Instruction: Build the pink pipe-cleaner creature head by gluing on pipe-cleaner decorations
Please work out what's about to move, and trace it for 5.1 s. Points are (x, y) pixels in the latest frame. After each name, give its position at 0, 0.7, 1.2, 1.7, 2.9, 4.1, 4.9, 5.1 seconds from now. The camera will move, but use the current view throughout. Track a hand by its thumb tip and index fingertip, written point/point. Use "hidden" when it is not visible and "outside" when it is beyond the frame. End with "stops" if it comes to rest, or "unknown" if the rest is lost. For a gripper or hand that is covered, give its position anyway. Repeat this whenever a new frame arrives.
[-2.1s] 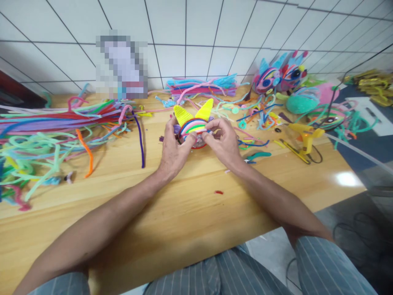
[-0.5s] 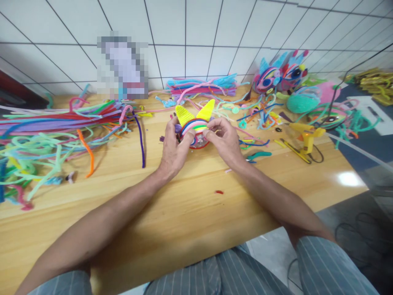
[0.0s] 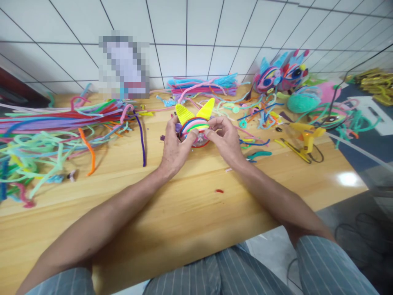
left hand: (197, 129)/(184, 117) (162, 118)/(168, 119) (199, 202)/(190, 210) (222, 221)/(209, 198) (212, 186)/(202, 196) (218, 200)/(211, 209) (206, 191)/(205, 189) (206, 192)/(210, 189)
right hand: (204, 131)/(209, 126) (252, 130)/(253, 151) (238, 187)/(237, 193) (225, 219)/(222, 209) (218, 181)/(218, 190) (218, 180)/(219, 187) (239, 153)/(231, 150) (251, 135)/(246, 132)

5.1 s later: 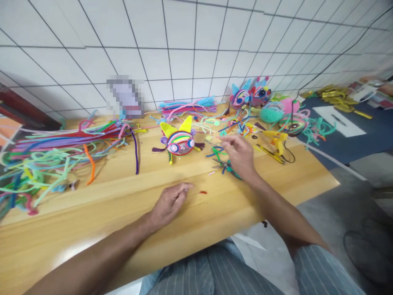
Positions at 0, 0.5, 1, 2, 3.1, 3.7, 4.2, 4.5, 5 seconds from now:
right hand: (223, 142)/(219, 140) (210, 139)/(207, 138) (200, 147)/(197, 141) (193, 140)/(193, 143) (197, 139)/(200, 143) (193, 141)/(192, 141) (214, 124)/(218, 133) (191, 197)/(191, 202) (209, 189)/(213, 177)

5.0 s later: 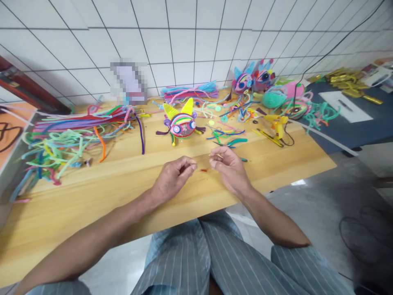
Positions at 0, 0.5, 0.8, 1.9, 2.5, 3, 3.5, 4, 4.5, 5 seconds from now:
pale yellow pipe-cleaner spiral disc: (211, 123) (211, 123) (211, 123) hidden (195, 160) (196, 163) (197, 165) (195, 165) (194, 165) (192, 166)
blue pipe-cleaner spiral: hidden hidden hidden hidden hidden hidden hidden hidden (210, 111) (188, 149)
left hand: (194, 165)/(194, 170) (198, 172)/(200, 178) (195, 171)/(196, 178) (199, 168)/(203, 171) (193, 154)/(192, 159) (194, 160)/(192, 164) (194, 161)/(195, 165) (193, 162)/(195, 165) (191, 158)/(193, 160) (187, 149)/(186, 150)
right hand: (209, 163)/(213, 154) (202, 169)/(207, 161) (199, 168)/(203, 163) (217, 119)/(214, 121) (193, 155)/(192, 154) (216, 107)/(213, 108) unknown

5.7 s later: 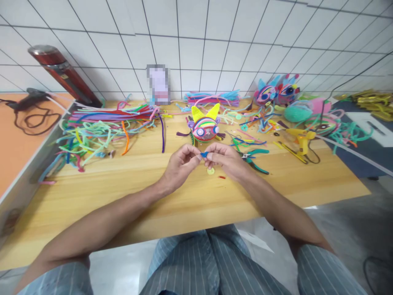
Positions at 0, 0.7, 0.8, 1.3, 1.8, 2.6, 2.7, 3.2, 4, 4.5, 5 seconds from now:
blue pipe-cleaner spiral: (204, 155) (205, 158) (205, 160) (207, 160) (202, 157) (203, 157) (202, 158) (203, 163) (204, 161) stops
left hand: (205, 157)/(198, 157) (205, 157)/(200, 163) (205, 158)/(200, 164) (208, 166)/(204, 163) (206, 161)/(202, 162) (210, 165)/(202, 165) (209, 163)/(202, 165) (206, 169)/(197, 172) (206, 163)/(199, 171) (201, 152)/(199, 159) (208, 164)/(201, 165)

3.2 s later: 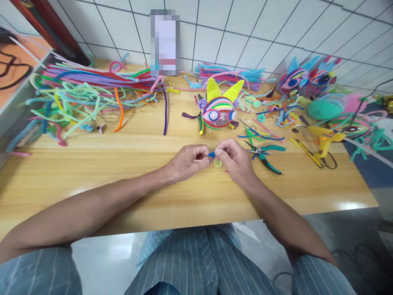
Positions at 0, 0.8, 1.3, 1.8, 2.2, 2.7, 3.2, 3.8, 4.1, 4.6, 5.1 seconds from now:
left hand: (215, 161)/(204, 164) (217, 156)/(206, 163) (214, 141)/(207, 149) (220, 157)/(209, 156) (220, 156)/(208, 158) (218, 161)/(207, 162) (219, 157)/(211, 155) (214, 147)/(207, 150) (213, 145)/(208, 151) (218, 152)/(209, 148) (213, 146)/(207, 149)
right hand: (216, 150)/(219, 152) (218, 151)/(217, 151) (220, 148)/(219, 149) (221, 149)/(219, 151) (217, 151)/(213, 149) (218, 152)/(212, 155) (219, 148)/(214, 150) (215, 150)/(211, 149) (210, 150)/(211, 150) (213, 151)/(214, 152) (210, 151)/(209, 149)

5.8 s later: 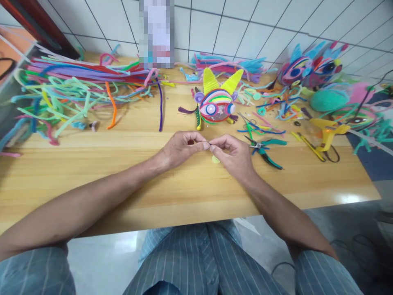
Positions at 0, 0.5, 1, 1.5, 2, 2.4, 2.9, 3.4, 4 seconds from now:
right hand: (209, 147)/(210, 147) (204, 143)/(211, 142) (208, 149)/(215, 147) (205, 144)/(215, 142) (209, 146)/(211, 144) (209, 145)/(213, 138) (212, 148)/(212, 143) (211, 149)/(213, 147) (211, 150)/(214, 149)

